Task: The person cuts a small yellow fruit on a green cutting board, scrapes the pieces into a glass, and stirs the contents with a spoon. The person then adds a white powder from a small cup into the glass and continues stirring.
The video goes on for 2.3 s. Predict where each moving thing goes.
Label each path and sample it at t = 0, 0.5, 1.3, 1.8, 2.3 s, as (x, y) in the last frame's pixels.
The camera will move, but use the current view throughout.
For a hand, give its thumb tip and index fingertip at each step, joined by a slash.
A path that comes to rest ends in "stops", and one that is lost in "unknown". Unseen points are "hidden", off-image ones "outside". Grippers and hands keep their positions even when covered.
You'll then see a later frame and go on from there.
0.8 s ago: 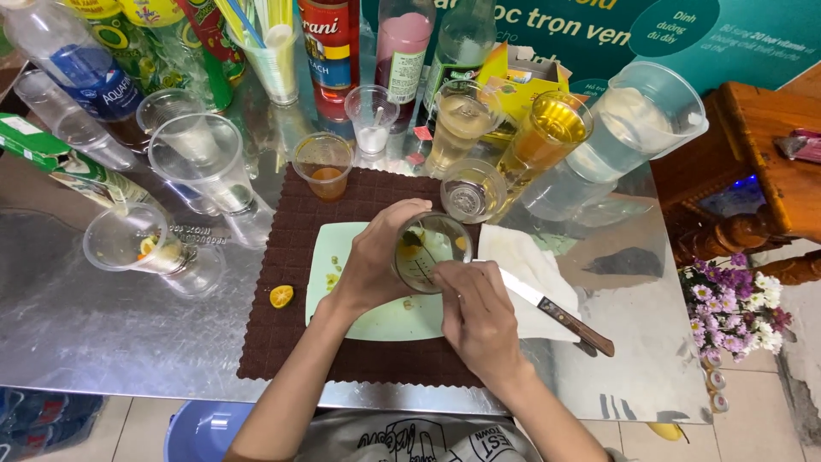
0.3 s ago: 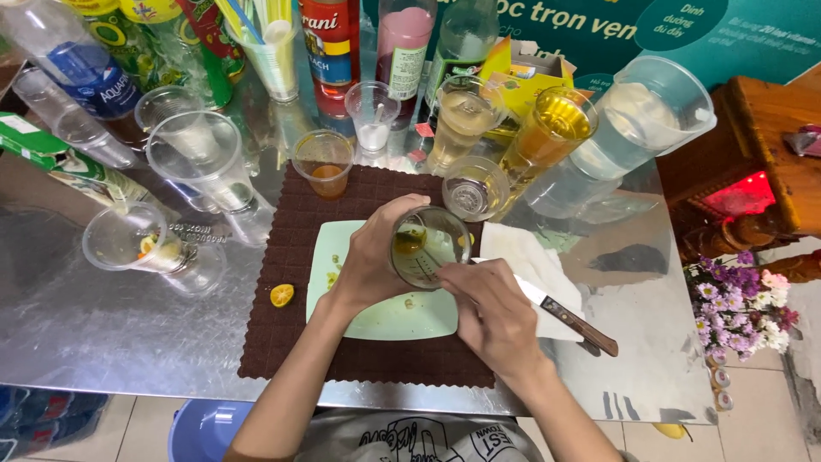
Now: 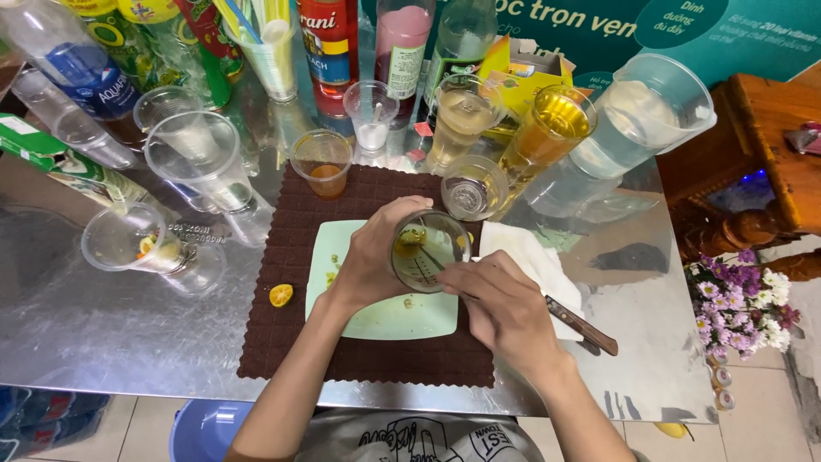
right hand: (461, 280)/(437, 280) (456, 292)/(435, 279) (479, 292)/(456, 275) (478, 269)/(447, 270) (470, 265)/(440, 266)

